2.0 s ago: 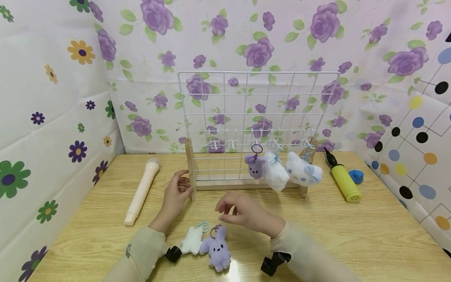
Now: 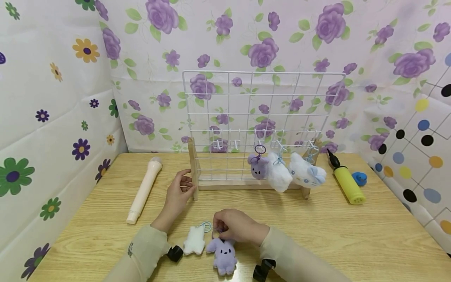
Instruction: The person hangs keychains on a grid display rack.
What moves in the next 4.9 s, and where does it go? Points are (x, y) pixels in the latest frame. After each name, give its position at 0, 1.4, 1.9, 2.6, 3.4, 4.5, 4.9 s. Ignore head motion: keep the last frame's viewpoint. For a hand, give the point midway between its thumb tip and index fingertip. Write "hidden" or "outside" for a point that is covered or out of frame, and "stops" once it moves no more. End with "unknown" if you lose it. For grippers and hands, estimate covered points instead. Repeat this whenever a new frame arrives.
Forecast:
purple long-eared plush keychain: (224, 256) (224, 256) (224, 256) (225, 247) (233, 207) (236, 169) (236, 171)
right hand: (216, 231) (219, 229) (220, 227) (225, 213) (230, 178) (235, 144) (235, 146)

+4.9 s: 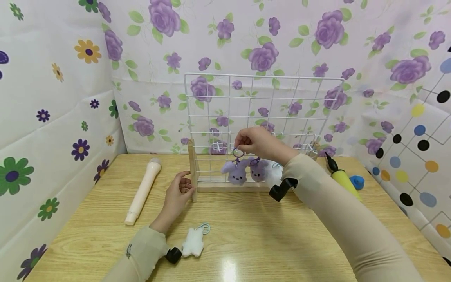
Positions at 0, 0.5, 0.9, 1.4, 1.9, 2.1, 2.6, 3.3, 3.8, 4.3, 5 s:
right hand: (235, 148) (234, 150) (234, 147) (233, 148) (225, 169) (221, 180) (212, 204) (205, 222) (204, 226) (204, 228) (207, 224)

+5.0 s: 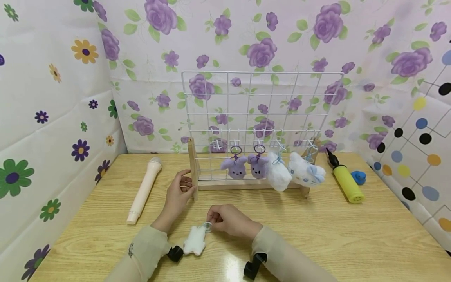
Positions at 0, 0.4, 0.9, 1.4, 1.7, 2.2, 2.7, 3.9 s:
small white plush keychain: (195, 240) (196, 241) (205, 237) (218, 219) (226, 206) (226, 188) (222, 171) hidden
right hand: (208, 222) (211, 219) (214, 215) (218, 197) (220, 184) (220, 167) (220, 151) unknown

